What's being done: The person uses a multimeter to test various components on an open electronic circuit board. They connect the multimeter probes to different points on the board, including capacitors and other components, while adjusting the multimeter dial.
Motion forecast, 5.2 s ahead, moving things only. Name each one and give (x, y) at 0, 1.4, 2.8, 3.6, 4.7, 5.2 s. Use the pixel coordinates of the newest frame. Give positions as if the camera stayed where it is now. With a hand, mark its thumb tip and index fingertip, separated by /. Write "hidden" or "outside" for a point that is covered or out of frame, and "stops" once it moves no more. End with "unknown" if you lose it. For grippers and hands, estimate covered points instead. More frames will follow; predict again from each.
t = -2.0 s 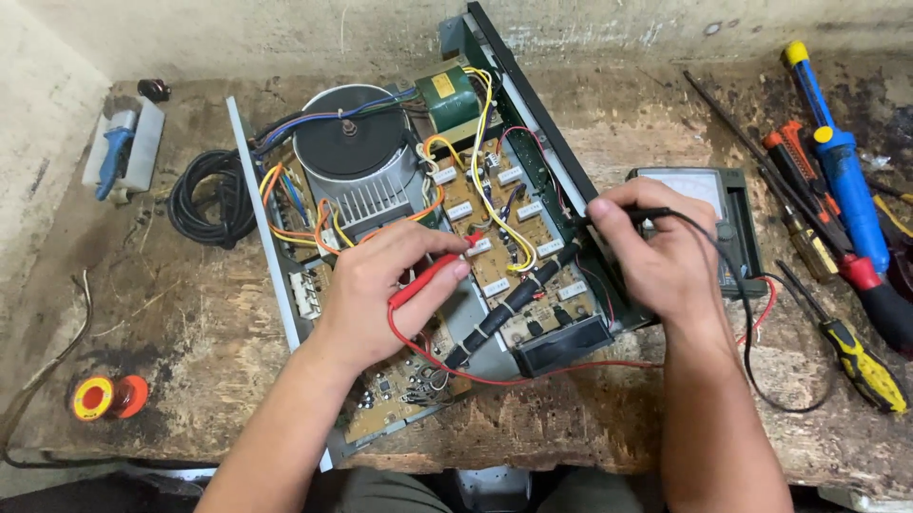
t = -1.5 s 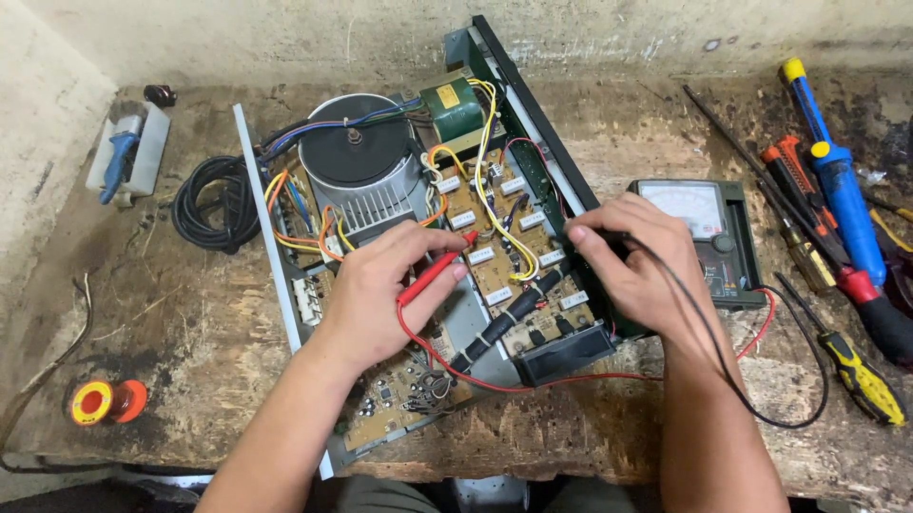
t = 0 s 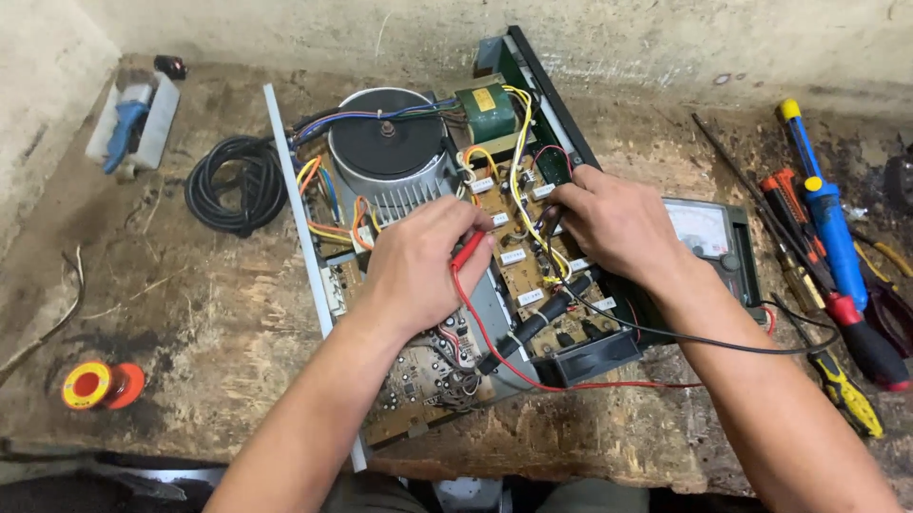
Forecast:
red test probe: (468, 249) (502, 262) (500, 256) (510, 263) (833, 293) (836, 283)
black test probe: (553, 218) (555, 199) (566, 195) (588, 196) hidden hidden
left hand: (490, 235)/(489, 236) (520, 236)/(507, 232) (491, 236)/(504, 228) (544, 236)/(545, 215) (336, 364)/(323, 254) (327, 365)/(320, 257)
right hand: (565, 215)/(560, 204) (568, 209)/(574, 206) (572, 213)/(566, 194) (582, 207)/(565, 172) (829, 286)/(888, 248) (725, 293)/(710, 257)

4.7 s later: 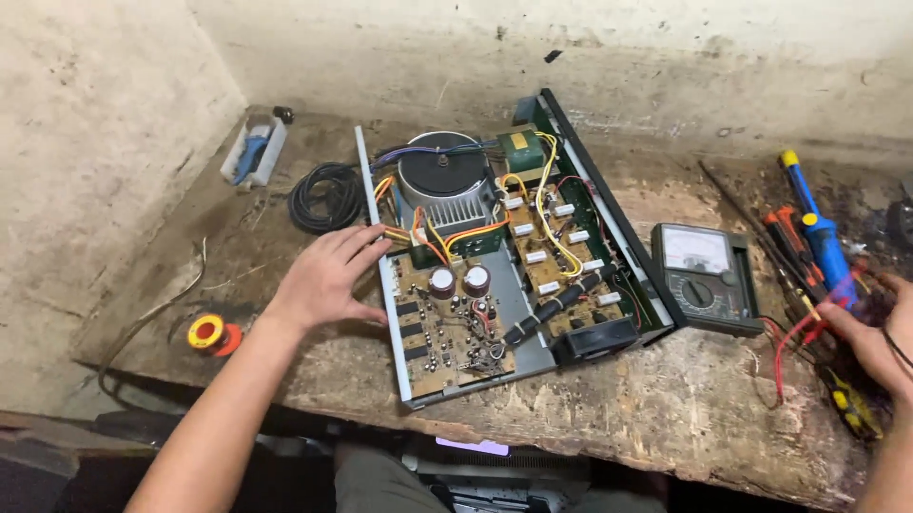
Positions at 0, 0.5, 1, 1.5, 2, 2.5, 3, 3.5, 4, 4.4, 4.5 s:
open amplifier chassis: (488, 256) (488, 256) (488, 256) (488, 256) (510, 247) (507, 236) (515, 230) (498, 236) (474, 243) (446, 215) (444, 211)
analog multimeter: (703, 276) (715, 264) (722, 248) stops
red test probe: (827, 313) (823, 301) (817, 287) stops
left hand: (390, 326)/(390, 241) (386, 320)/(389, 241) (384, 321)/(386, 241) (366, 151)/(333, 128) (369, 171)/(354, 156) (348, 262)/(325, 265) (355, 297)/(342, 297) (398, 377)/(394, 379) (526, 462)/(516, 406) (572, 381)/(553, 339) (565, 369)/(550, 328)
right hand: (823, 308)/(875, 276) (723, 306)/(708, 274) (868, 333)/(845, 309) (741, 338)/(728, 298) (726, 267)/(729, 243) (678, 150)/(674, 133) unknown

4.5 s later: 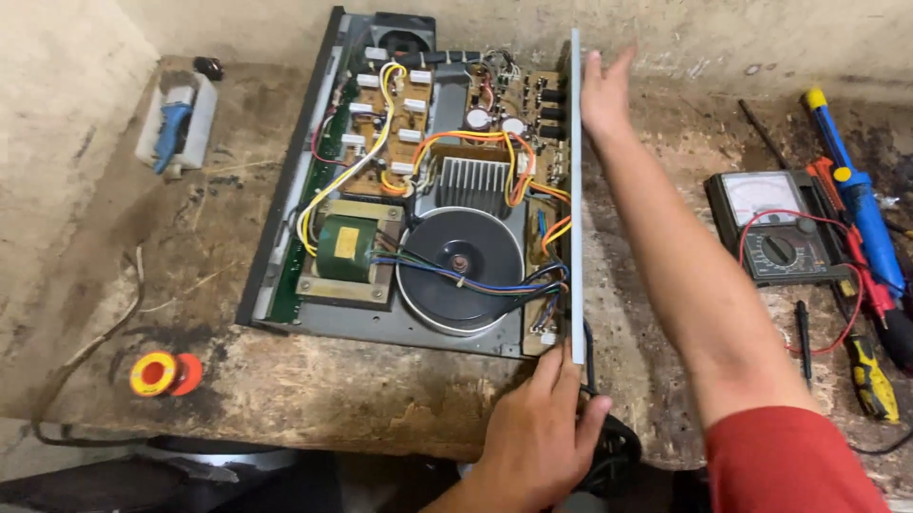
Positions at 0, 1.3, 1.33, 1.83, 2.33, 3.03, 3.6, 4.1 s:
red test probe: (860, 264) (860, 264) (860, 264) (860, 264) (798, 274) (791, 406) outside (807, 395)
black test probe: (803, 339) (803, 339) (803, 339) (803, 339) (803, 339) hidden hidden (416, 399)
left hand: (605, 402)/(579, 346) (521, 310)/(538, 287) (521, 309)/(539, 287) (532, 318)/(554, 300) (552, 332)/(558, 294) outside (586, 472)/(552, 454) (510, 493)/(504, 416)
right hand: (589, 52)/(634, 44) (558, 282)/(551, 272) (564, 282)/(546, 263) (717, 301)/(738, 259) (821, 281)/(821, 263) (795, 431)/(803, 419) outside (797, 401)/(817, 375)

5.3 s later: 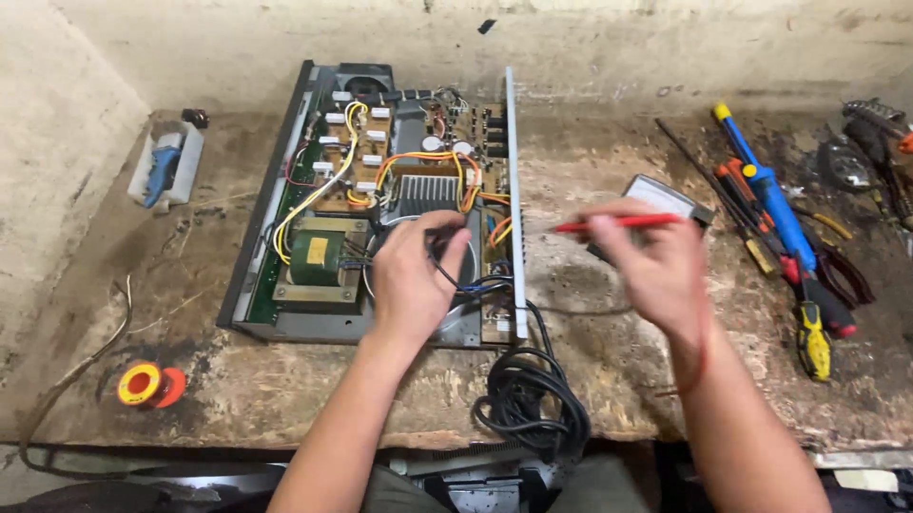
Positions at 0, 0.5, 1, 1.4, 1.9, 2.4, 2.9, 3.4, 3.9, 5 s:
red test probe: (616, 222) (516, 245) (520, 242) (518, 239) (515, 238) (507, 239) (501, 241) (497, 243) (496, 241) (647, 183)
black test probe: (442, 235) (454, 247) (460, 249) (465, 248) (466, 247) (460, 252) (458, 246) (462, 251) (459, 273) (651, 142)
left hand: (463, 234)/(458, 225) (462, 242)/(465, 237) (471, 251)/(473, 243) (474, 250)/(476, 245) (477, 251)/(479, 244) (478, 251)/(481, 245) (479, 251)/(480, 247) (480, 252)/(478, 247) (478, 254)/(480, 243) (492, 235)/(486, 249)
right hand: (598, 221)/(584, 215) (494, 249)/(496, 246) (499, 247)/(500, 248) (497, 244)/(499, 246) (498, 246)/(500, 246) (491, 243)/(497, 247) (492, 248)/(504, 253) (486, 245)/(497, 252) (493, 243)/(481, 216) (643, 166)/(651, 164)

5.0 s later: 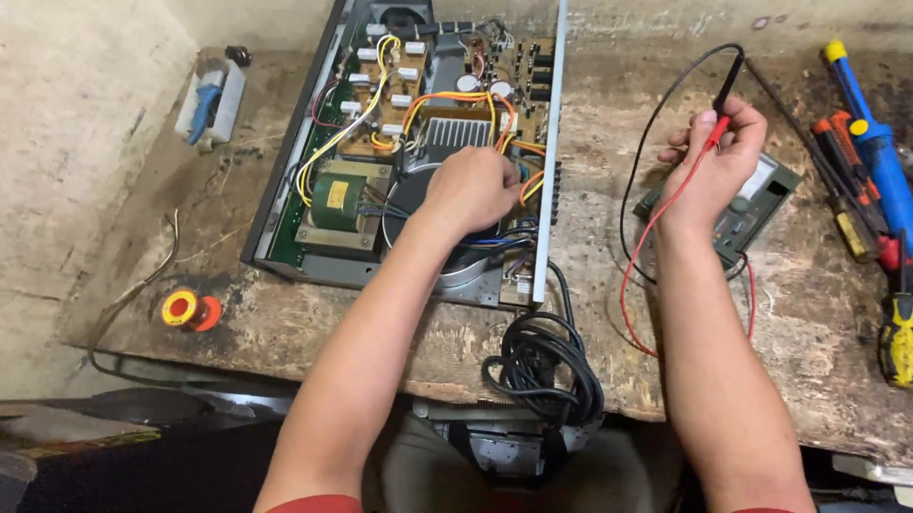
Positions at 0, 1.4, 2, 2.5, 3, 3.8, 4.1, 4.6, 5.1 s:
red test probe: (716, 134) (564, 232) (530, 246) (536, 248) (533, 251) (528, 251) (545, 257) (607, 201) (677, 157)
black test probe: (729, 83) (444, 255) (473, 305) (487, 295) (487, 295) (495, 295) (501, 310) (603, 212) (692, 127)
left hand: (520, 187)/(513, 202) (484, 245)/(484, 218) (487, 303)/(486, 298) (490, 313)/(489, 301) (489, 318)/(491, 303) (495, 318)/(499, 301) (490, 326)/(491, 310) (523, 262)/(517, 222) (496, 177)/(524, 173)
right hand: (712, 112)/(723, 109) (535, 236)/(524, 202) (501, 261)/(521, 258) (509, 259)/(531, 262) (510, 260)/(520, 262) (509, 261)/(523, 264) (516, 261)/(524, 264) (591, 209)/(571, 180) (663, 135)/(650, 127)

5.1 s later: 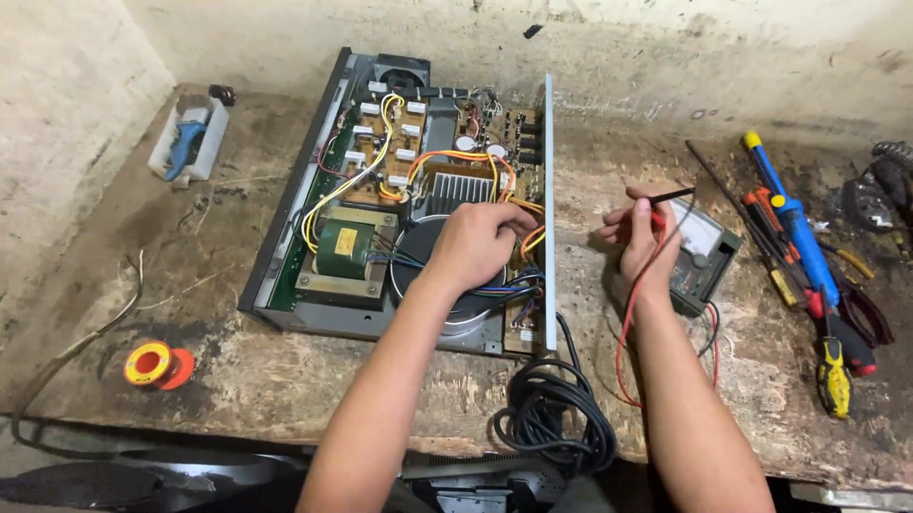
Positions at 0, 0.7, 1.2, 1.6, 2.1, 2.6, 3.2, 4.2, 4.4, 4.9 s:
red test probe: (656, 219) (628, 221) (612, 210) (599, 213) (591, 214) (605, 207) (596, 209) (586, 218) (592, 222) (601, 224)
black test probe: (668, 195) (648, 196) (608, 202) (590, 208) (576, 224) (596, 217) (587, 220) (576, 221) (595, 217) (599, 218)
left hand: (509, 231)/(534, 229) (465, 183)/(478, 169) (453, 177)/(464, 162) (455, 181)/(466, 165) (457, 182)/(468, 168) (461, 186)/(471, 175) (471, 192)/(483, 181) (496, 204)/(502, 197) stops
right hand: (645, 200)/(631, 193) (617, 202)/(605, 200) (597, 204)/(594, 197) (582, 215)/(581, 206) (574, 224)/(572, 214) (588, 208)/(581, 203) (580, 216)/(576, 209) (571, 217)/(574, 212) (580, 212)/(580, 212) (587, 216)/(587, 220)

